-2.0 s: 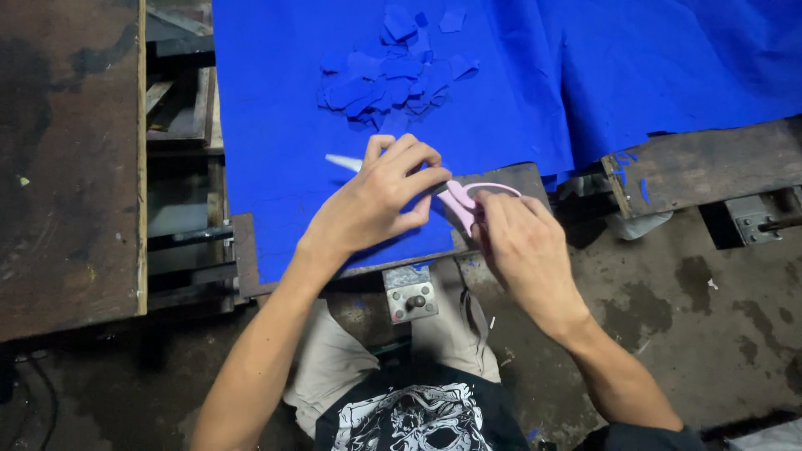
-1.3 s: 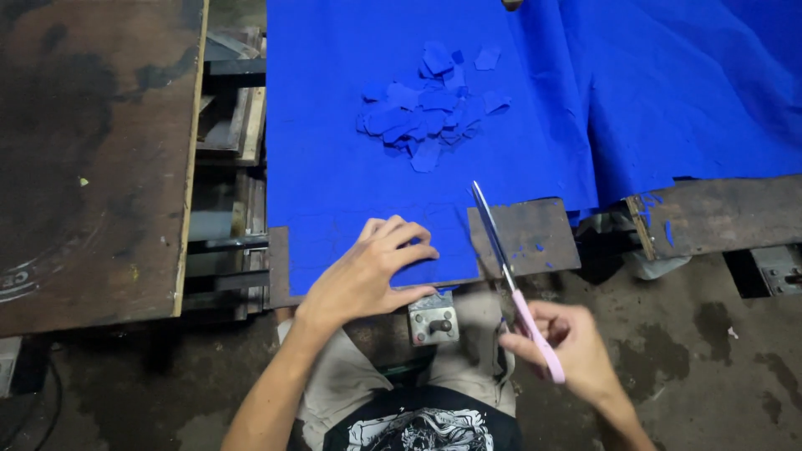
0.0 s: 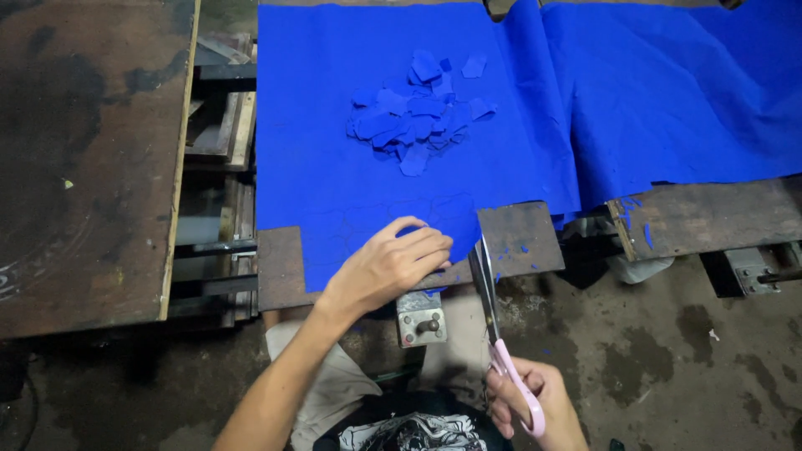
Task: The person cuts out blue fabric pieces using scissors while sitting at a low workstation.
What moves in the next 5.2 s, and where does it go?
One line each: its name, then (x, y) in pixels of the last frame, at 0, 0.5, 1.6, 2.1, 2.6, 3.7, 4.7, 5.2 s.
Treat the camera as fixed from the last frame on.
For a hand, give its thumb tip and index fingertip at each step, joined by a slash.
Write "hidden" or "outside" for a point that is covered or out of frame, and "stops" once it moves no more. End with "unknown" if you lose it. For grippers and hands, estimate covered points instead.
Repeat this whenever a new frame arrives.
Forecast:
pink-handled scissors: (494, 331) (498, 348) (470, 363) (471, 362) (464, 356) stops
left hand: (450, 258)/(447, 254) (429, 272)/(425, 263) (432, 275)/(426, 271) (431, 276)/(424, 272) (430, 278)/(426, 272) (429, 278)/(429, 271) (426, 272)/(426, 271) (425, 273)/(426, 274)
right hand: (485, 374)/(502, 397) (481, 397)/(502, 420) (455, 405)/(489, 446) (454, 401)/(495, 448) (444, 395)/(481, 437) (443, 399)/(490, 440) (443, 396)/(482, 437) (442, 392)/(477, 428)

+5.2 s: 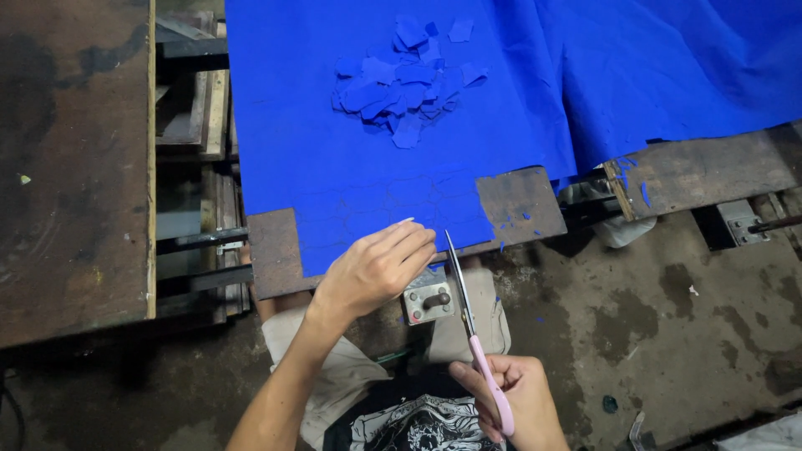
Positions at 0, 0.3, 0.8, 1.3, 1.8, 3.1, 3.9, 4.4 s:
pink-handled scissors: (470, 327) (469, 328) (469, 321) (472, 318) (470, 316) (471, 308) (471, 305) (466, 303)
left hand: (428, 249)/(428, 250) (427, 249)/(428, 250) (426, 250)/(429, 252) (425, 249)/(430, 251) (425, 248)/(430, 250) (429, 255)/(431, 252) (438, 261)/(426, 244) (437, 258)/(430, 256)
right hand: (451, 368)/(490, 400) (448, 368)/(485, 400) (450, 361)/(490, 396) (454, 359)/(497, 395) (451, 361)/(495, 395) (457, 347)/(504, 378) (453, 344)/(500, 376) (450, 342)/(498, 374)

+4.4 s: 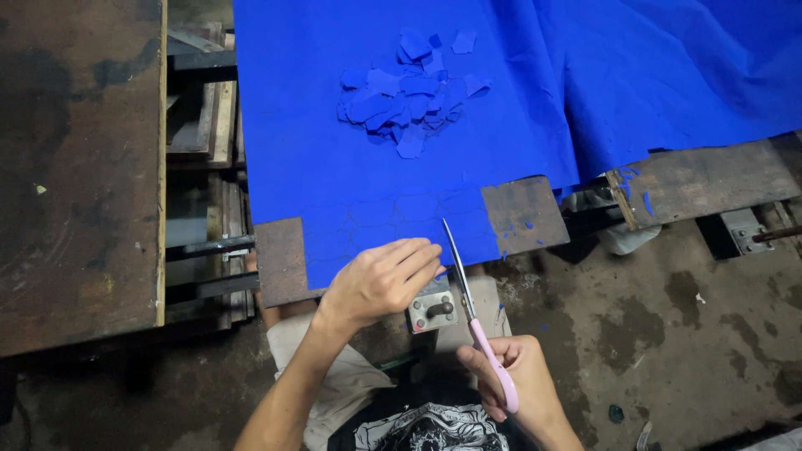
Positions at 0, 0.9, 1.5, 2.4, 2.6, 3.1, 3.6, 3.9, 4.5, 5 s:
pink-handled scissors: (470, 309) (469, 308) (465, 304) (461, 300) (460, 300) (465, 299) (464, 288) (464, 290) (465, 283) (464, 278)
left hand: (442, 265)/(434, 263) (438, 268)/(433, 268) (441, 268)/(435, 266) (441, 269)/(436, 266) (441, 268)/(434, 267) (434, 247)/(429, 205) (435, 245)/(423, 202) stops
right hand: (455, 349)/(502, 381) (454, 347)/(504, 378) (450, 338)/(490, 382) (445, 332)/(476, 376) (444, 331)/(471, 375) (450, 333)/(475, 375) (447, 319)/(471, 365) (445, 323)/(470, 364) (449, 314)/(488, 352) (455, 308)/(485, 348)

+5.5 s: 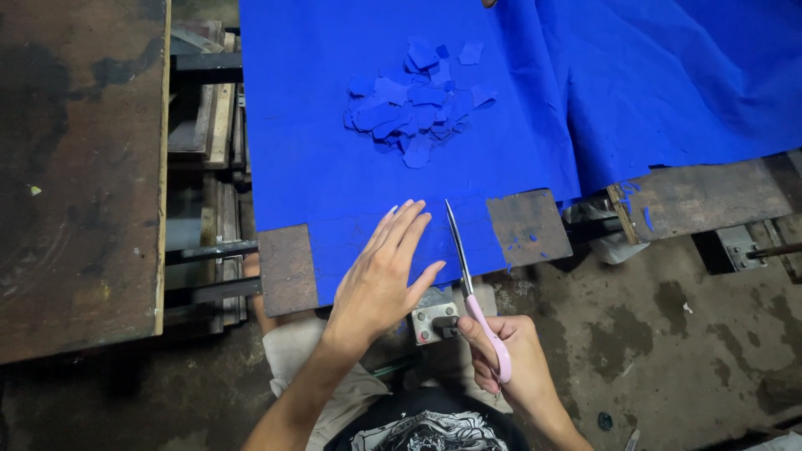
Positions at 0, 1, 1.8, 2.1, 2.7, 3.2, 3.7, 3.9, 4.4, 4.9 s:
pink-handled scissors: (467, 287) (467, 276) (470, 267) (472, 267) (477, 265) (503, 270) (506, 251) (498, 268) (479, 307) (480, 314)
blue fabric panel with traced outlines: (406, 251) (406, 250) (409, 248) (410, 248) (412, 247) (387, 251) (397, 237) (404, 227) (395, 227) (393, 231)
left hand: (442, 264)/(429, 215) (441, 264)/(429, 215) (443, 264)/(430, 215) (442, 263)/(431, 215) (442, 265)/(430, 213) (443, 264)/(424, 199) (419, 196)/(432, 191) (431, 184)/(441, 176) (419, 197)/(421, 171) (407, 276)/(405, 253)
right hand: (458, 317)/(493, 358) (459, 305)/(489, 348) (458, 299)/(500, 338) (463, 298)/(503, 336) (468, 293)/(510, 333) (483, 308)/(527, 343) (484, 295)/(497, 315) (481, 313)/(503, 342) (468, 354)/(523, 381) (466, 355)/(514, 386)

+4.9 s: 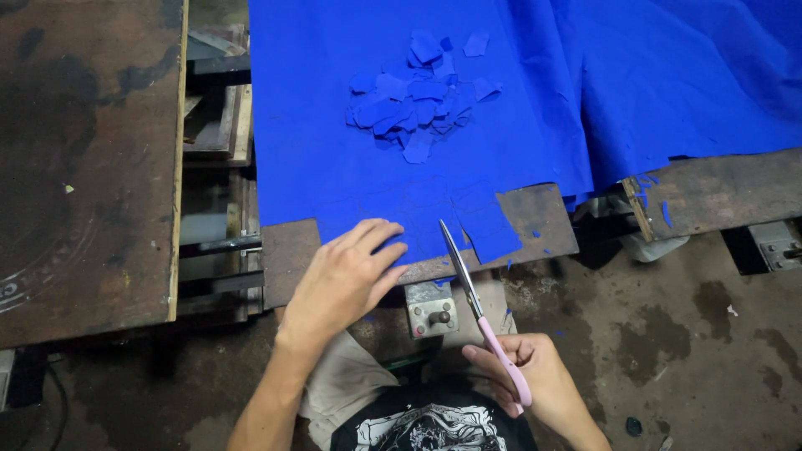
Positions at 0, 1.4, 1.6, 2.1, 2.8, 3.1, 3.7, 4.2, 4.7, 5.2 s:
pink-handled scissors: (477, 309) (483, 310) (496, 314) (471, 322) (467, 307) stops
blue fabric panel with traced outlines: (390, 225) (394, 211) (396, 203) (399, 208) (396, 209) (395, 210) (394, 209) (395, 209) (401, 211) (402, 211)
left hand: (403, 270)/(402, 248) (405, 251)/(406, 250) (412, 240)/(413, 233) (417, 244)/(419, 241) (413, 244)/(419, 239) (407, 247)/(418, 239) (406, 245)/(419, 239) (408, 243)/(419, 238) (412, 244)/(424, 242) (409, 246)/(423, 242)
right hand: (462, 350)/(509, 383) (467, 357)/(511, 379) (482, 359)/(513, 390) (459, 365)/(498, 410) (457, 349)/(493, 375) (456, 348)/(495, 374) (455, 350)/(491, 375) (452, 350)/(497, 377) (449, 343)/(496, 371) (448, 345)/(488, 377)

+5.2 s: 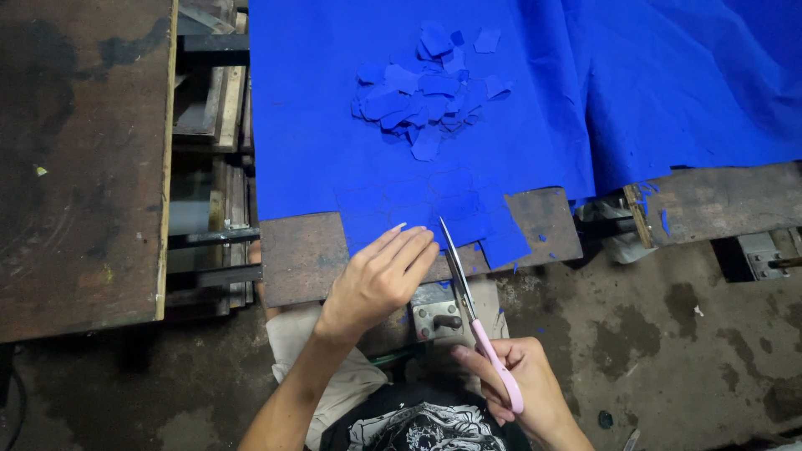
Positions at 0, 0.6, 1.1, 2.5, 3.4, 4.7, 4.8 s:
blue fabric panel with traced outlines: (412, 213) (413, 214) (413, 217) (418, 227) (419, 226) (424, 234) (424, 234)
left hand: (419, 249)/(434, 246) (419, 248)/(435, 244) (420, 247)/(435, 246) (433, 261)/(438, 261) (431, 259)/(437, 258) (444, 271)/(447, 267) (435, 257)/(442, 247)
right hand: (454, 352)/(495, 385) (455, 352)/(498, 386) (461, 353)/(507, 390) (460, 344)/(505, 378) (457, 347)/(498, 383) (448, 334)/(484, 368) (453, 332)/(489, 369)

